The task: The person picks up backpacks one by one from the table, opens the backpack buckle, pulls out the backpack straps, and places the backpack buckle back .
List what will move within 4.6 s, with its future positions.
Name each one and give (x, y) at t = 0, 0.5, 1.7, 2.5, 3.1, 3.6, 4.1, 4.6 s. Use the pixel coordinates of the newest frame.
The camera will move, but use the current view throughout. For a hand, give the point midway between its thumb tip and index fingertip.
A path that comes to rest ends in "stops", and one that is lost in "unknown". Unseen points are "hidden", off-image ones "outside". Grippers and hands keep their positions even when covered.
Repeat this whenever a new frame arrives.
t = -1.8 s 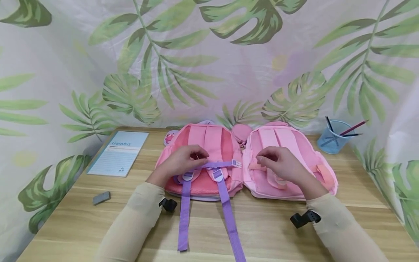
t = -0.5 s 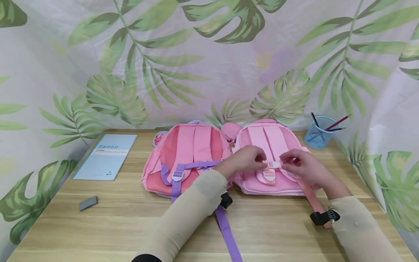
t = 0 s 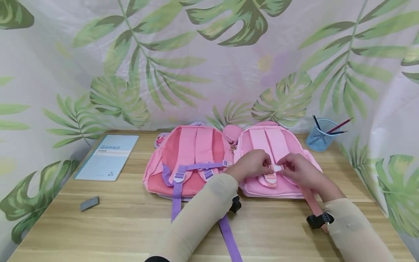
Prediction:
peach chest strap with buckle: (276, 167) (275, 168) (274, 167) (275, 167) (276, 166) (275, 158) (276, 155) (276, 153)
left hand: (262, 169) (262, 169) (262, 170) (262, 170) (262, 168) (263, 159) (263, 155) (263, 155)
right hand: (270, 168) (270, 168) (273, 161) (279, 167) (277, 166) (269, 165) (272, 160) (274, 152)

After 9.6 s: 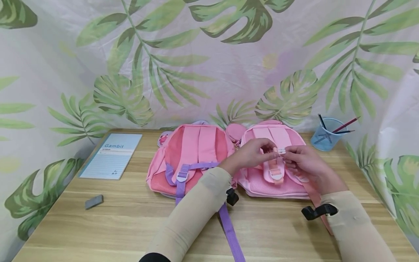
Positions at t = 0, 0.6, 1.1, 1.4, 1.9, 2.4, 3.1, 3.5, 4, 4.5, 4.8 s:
left hand: (268, 153) (267, 152) (268, 154) (268, 155) (269, 159) (269, 163) (267, 167) (275, 151) stops
right hand: (272, 155) (277, 158) (273, 156) (276, 151) (274, 154) (275, 153) (280, 149) (279, 150) (283, 149) (276, 152) (276, 151)

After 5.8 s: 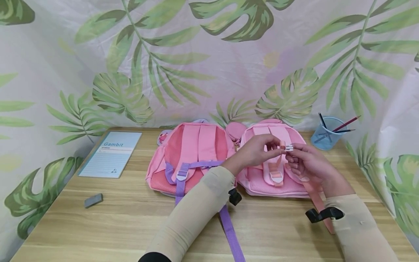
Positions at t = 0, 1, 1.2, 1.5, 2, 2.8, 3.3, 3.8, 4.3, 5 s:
peach chest strap with buckle: (284, 151) (283, 154) (283, 155) (287, 154) (288, 153) (297, 158) (298, 165) (296, 167) stops
left hand: (273, 149) (270, 166) (269, 167) (268, 169) (268, 170) (267, 169) (266, 168) (266, 169) (266, 169) (258, 153)
right hand: (277, 150) (281, 148) (282, 147) (287, 145) (294, 143) (310, 151) (312, 161) (308, 169) (309, 170) (322, 157)

